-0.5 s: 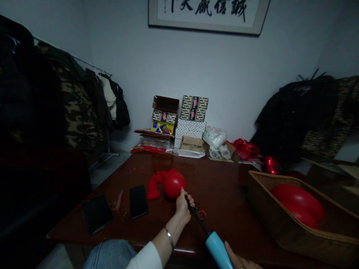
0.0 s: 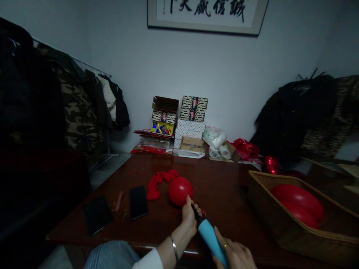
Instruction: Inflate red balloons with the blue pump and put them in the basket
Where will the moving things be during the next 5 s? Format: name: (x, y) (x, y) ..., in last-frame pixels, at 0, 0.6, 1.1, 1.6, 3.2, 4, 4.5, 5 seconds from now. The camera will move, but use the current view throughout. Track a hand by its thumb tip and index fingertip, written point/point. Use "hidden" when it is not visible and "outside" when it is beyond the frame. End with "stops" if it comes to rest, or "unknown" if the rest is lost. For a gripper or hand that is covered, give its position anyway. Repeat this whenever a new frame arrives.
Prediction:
red balloon: (180, 191) (177, 186) (169, 182) (173, 180) (173, 178) (176, 180) (169, 180) (173, 179)
blue hand pump: (210, 238) (209, 238) (217, 247) (208, 233) (207, 237) (200, 226) (215, 247) (209, 236)
left hand: (187, 193)/(192, 204) (184, 188)/(188, 197) (177, 182)/(181, 190) (179, 182)/(183, 191) (180, 182)/(182, 188) (183, 184)/(185, 192) (179, 182)/(180, 189) (181, 183)/(184, 191)

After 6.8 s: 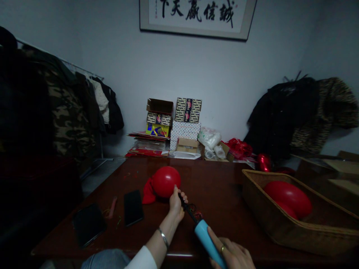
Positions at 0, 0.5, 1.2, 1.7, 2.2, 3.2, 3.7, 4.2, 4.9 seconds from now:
blue hand pump: (205, 237) (198, 227) (200, 231) (211, 244) (205, 236) (200, 231) (211, 245) (205, 236) (198, 228)
right hand: (215, 257)/(206, 228) (206, 242)/(199, 217) (208, 252)/(202, 223) unknown

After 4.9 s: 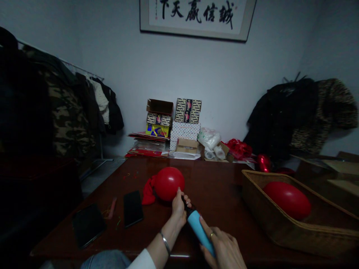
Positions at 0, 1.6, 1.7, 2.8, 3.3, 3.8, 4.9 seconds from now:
blue hand pump: (199, 229) (205, 235) (202, 231) (205, 237) (213, 245) (204, 233) (203, 235)
right hand: (206, 247)/(200, 220) (214, 253)/(206, 226) (211, 248)/(204, 222) (216, 262)/(209, 231) unknown

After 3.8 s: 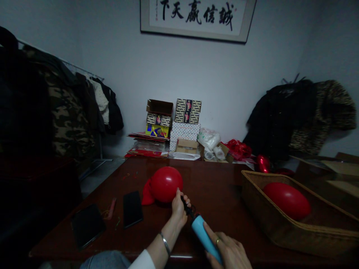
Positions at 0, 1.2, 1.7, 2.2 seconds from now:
blue hand pump: (203, 233) (202, 236) (209, 244) (205, 237)
left hand: (179, 187)/(182, 195) (176, 186)/(179, 194) stops

